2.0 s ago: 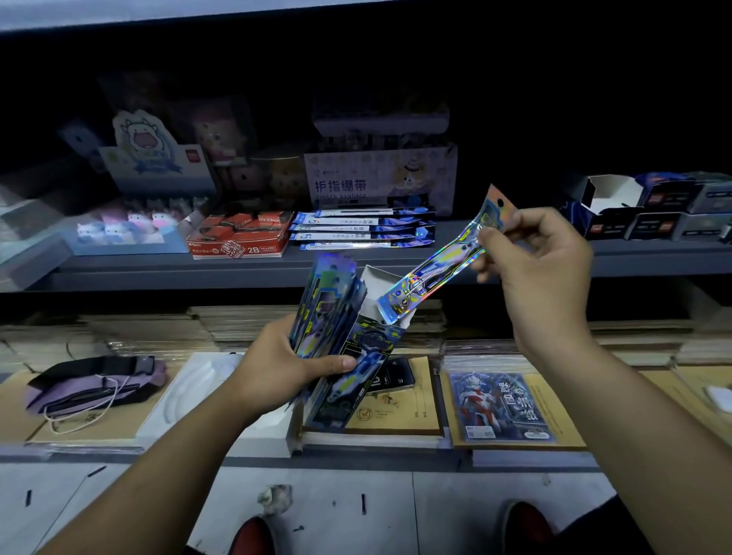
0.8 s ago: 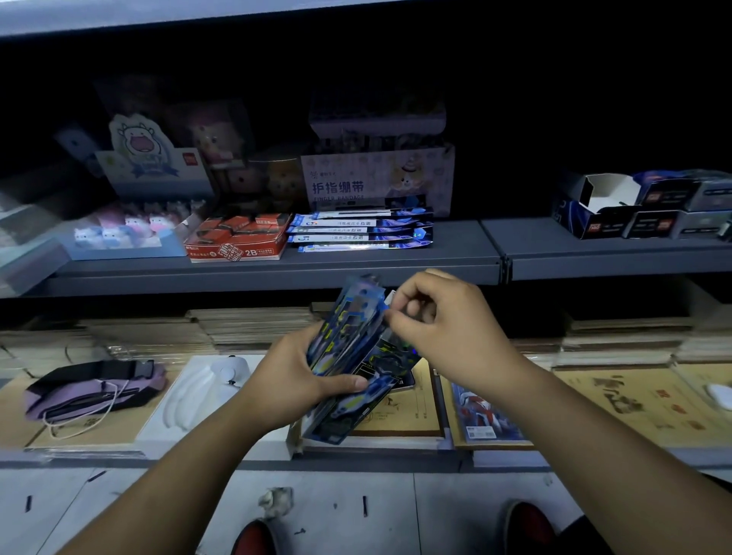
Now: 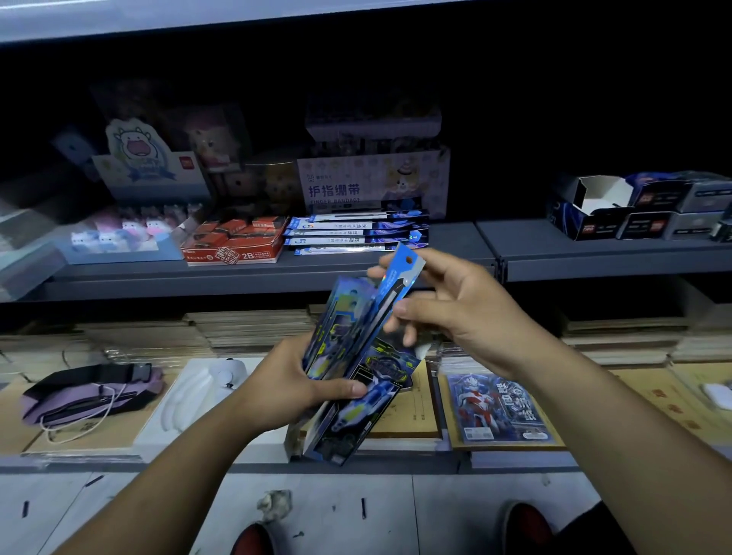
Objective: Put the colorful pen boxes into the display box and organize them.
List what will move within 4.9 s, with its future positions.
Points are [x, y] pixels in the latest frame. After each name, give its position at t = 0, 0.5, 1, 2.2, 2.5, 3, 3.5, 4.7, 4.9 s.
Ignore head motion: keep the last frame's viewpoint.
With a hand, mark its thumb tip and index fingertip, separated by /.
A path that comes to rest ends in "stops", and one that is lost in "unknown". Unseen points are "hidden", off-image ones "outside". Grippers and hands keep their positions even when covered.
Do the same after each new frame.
dark blue pen display box: [368, 395] [363, 390] [366, 404] [356, 366] [360, 370] [368, 395] [367, 390] [356, 369] [362, 370]
bunch of holographic pen packs: [336, 338] [330, 329] [336, 335] [322, 322] [325, 325] [338, 335] [334, 335] [322, 326] [328, 326]
holographic pen pack: [379, 315] [385, 296] [391, 316] [396, 306] hidden hidden hidden hidden hidden
holographic pen pack: hidden hidden hidden hidden hidden hidden [369, 322] [462, 255] [437, 270]
left hand: [357, 390]/[354, 364] [357, 382]/[353, 356] [360, 400]/[357, 364] [352, 368]/[342, 347] [358, 370]/[348, 349] [363, 387]/[361, 355] [360, 386]/[358, 361] [356, 368]/[347, 346] [361, 370]/[353, 345]
right hand: [397, 310]/[384, 268] [412, 289]/[404, 260] [410, 298]/[403, 292] [396, 313]/[418, 317] [391, 298]/[396, 276] [371, 332]/[377, 326] [402, 282]/[409, 273] [478, 236]/[485, 240] [454, 248]/[458, 250]

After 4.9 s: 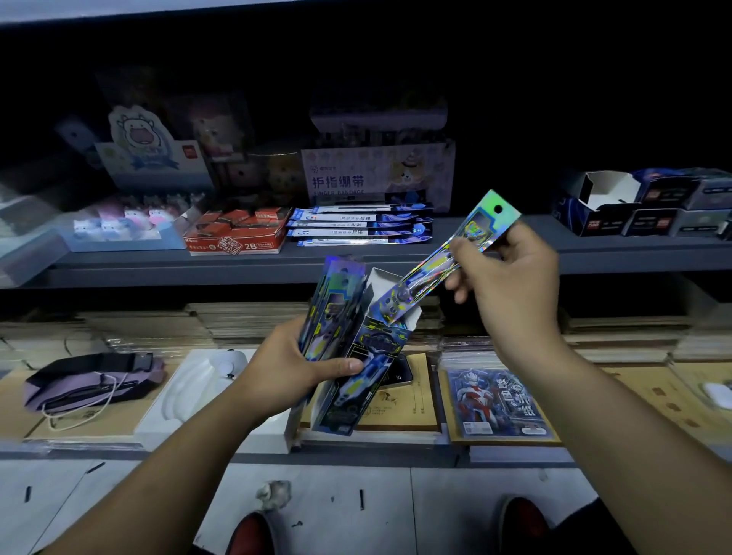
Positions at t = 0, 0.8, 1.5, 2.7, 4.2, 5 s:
dark blue pen display box: [364, 362] [366, 379] [378, 390] [381, 383] [355, 354] [369, 364]
bunch of holographic pen packs: [331, 317] [338, 326] [347, 330] [344, 324] [316, 311] [341, 320]
holographic pen pack: hidden hidden [367, 339] [375, 315] [444, 260] [395, 324]
left hand: [363, 362]/[356, 337] [363, 376]/[361, 349] [372, 387]/[370, 351] [368, 384]/[369, 358] [344, 358]/[333, 339] [365, 370]/[356, 334]
right hand: [459, 241]/[463, 243] [377, 308]/[371, 291] [387, 305]/[386, 303] [412, 262]/[408, 259] [478, 240]/[485, 238] [399, 298]/[407, 284]

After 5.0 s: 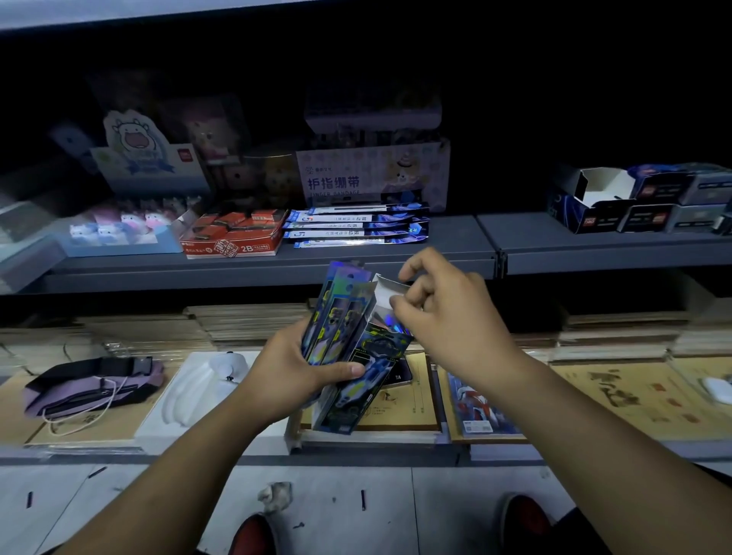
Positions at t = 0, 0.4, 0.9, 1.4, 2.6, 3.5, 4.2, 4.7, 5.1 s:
dark blue pen display box: [366, 364] [364, 374] [369, 380] [373, 376] [370, 362] [365, 359] [366, 355] [368, 371] [369, 380]
holographic pen pack: hidden hidden hidden [373, 303] [424, 267] [445, 248] [392, 320] hidden hidden
right hand: [395, 298]/[402, 284] [375, 297]/[374, 288] [371, 314]/[375, 311] [384, 298]/[394, 281] [428, 252]/[437, 243] [453, 232]/[468, 227] [400, 291]/[398, 287] [382, 299]/[374, 290] [377, 303]/[375, 285]

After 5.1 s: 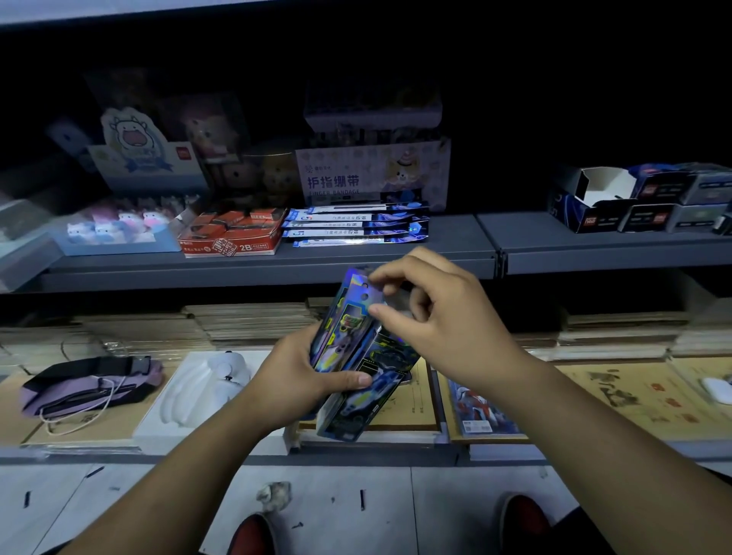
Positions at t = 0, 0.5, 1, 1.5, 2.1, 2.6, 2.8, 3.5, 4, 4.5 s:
dark blue pen display box: [368, 380] [369, 381] [368, 387] [372, 370] [363, 360] [368, 364] [365, 364] [363, 366] [361, 381] [360, 386]
bunch of holographic pen packs: [343, 327] [340, 324] [336, 328] [334, 340] [325, 315] [334, 318] [336, 319] [336, 320] [341, 329] [337, 330]
holographic pen pack: hidden hidden [350, 322] [375, 276] [446, 244] [427, 259] [396, 299] hidden hidden hidden
left hand: [368, 379]/[360, 341] [368, 374]/[359, 341] [370, 378]/[362, 342] [368, 371]/[360, 323] [357, 360]/[345, 343] [364, 365]/[350, 340] [364, 366]/[350, 341] [361, 372]/[350, 337] [365, 381]/[353, 344] [365, 383]/[353, 346]
right hand: [376, 303]/[375, 284] [374, 307]/[365, 275] [349, 326]/[361, 316] [411, 256]/[415, 256] [481, 218]/[484, 219] [448, 242]/[450, 243] [400, 290]/[418, 295] [385, 308]/[385, 291] [365, 306]/[368, 305] [363, 315]/[368, 286]

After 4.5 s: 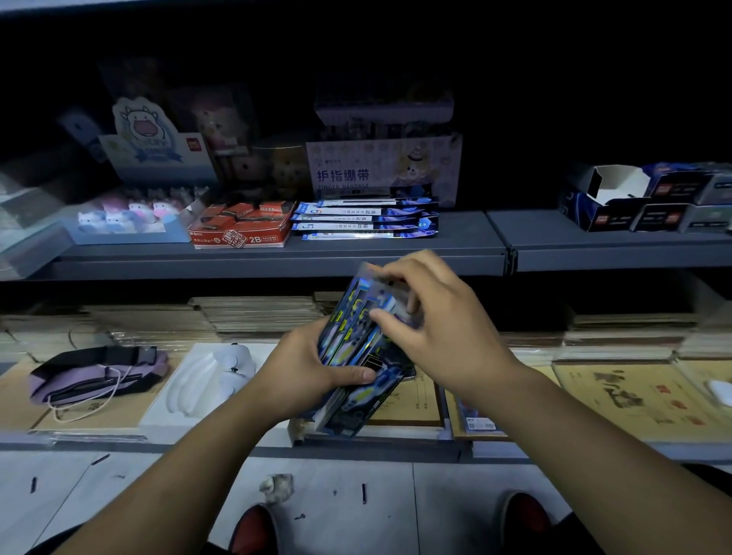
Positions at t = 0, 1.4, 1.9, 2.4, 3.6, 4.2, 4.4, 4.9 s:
dark blue pen display box: [368, 380] [367, 364] [375, 363] [372, 363] [366, 365] [372, 368] [372, 365] [366, 363]
bunch of holographic pen packs: [345, 324] [334, 315] [349, 316] [349, 317] [348, 317] [349, 318] [342, 317] [333, 317]
holographic pen pack: [371, 326] [439, 235] [413, 272] [392, 304] hidden hidden hidden hidden
holographic pen pack: hidden hidden hidden hidden hidden hidden [367, 305] [426, 252]
left hand: [373, 377]/[361, 339] [366, 361]/[355, 334] [373, 367]/[361, 332] [372, 369]/[363, 328] [370, 367]/[356, 331] [375, 370]/[360, 333] [373, 369]/[360, 332] [365, 356]/[352, 330]
right hand: [373, 309]/[379, 279] [423, 247]/[427, 247] [399, 286]/[407, 282] [387, 306]/[400, 328] [398, 291]/[389, 292] [391, 285]/[389, 287] [410, 265]/[417, 264] [416, 257]/[422, 260]

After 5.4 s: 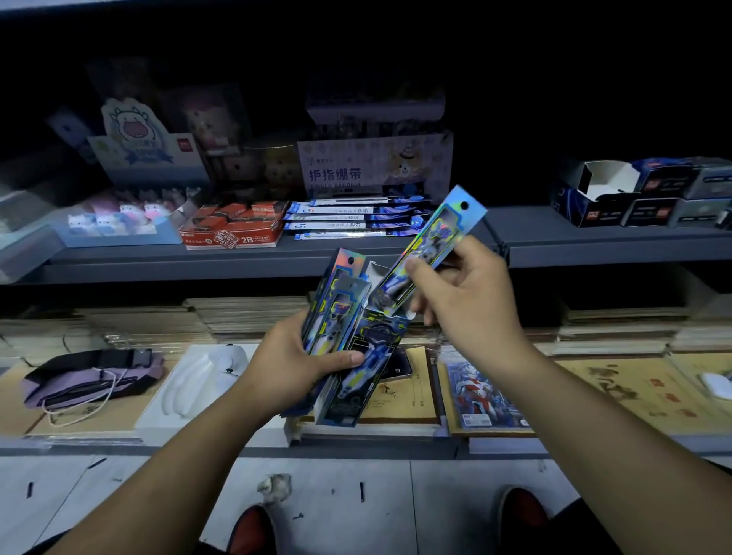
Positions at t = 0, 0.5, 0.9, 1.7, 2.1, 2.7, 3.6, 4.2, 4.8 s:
holographic pen pack: [426, 254] [393, 290] [388, 292] [385, 308] [386, 314] hidden hidden hidden hidden
holographic pen pack: hidden hidden hidden hidden hidden hidden [360, 318] [419, 253] [435, 251]
left hand: [363, 356]/[347, 327] [363, 356]/[348, 333] [360, 351]/[347, 325] [362, 357]/[348, 329] [365, 361]/[350, 325] [364, 362]/[351, 323] [370, 370]/[357, 329] [362, 358]/[348, 332] [363, 355]/[349, 327]
right hand: [412, 261]/[416, 263] [395, 271]/[401, 300] [396, 279]/[402, 241] [396, 285]/[400, 284] [399, 291]/[401, 294] [390, 312]/[388, 337] [377, 287]/[385, 292] [403, 256]/[407, 266] [415, 258]/[421, 271]

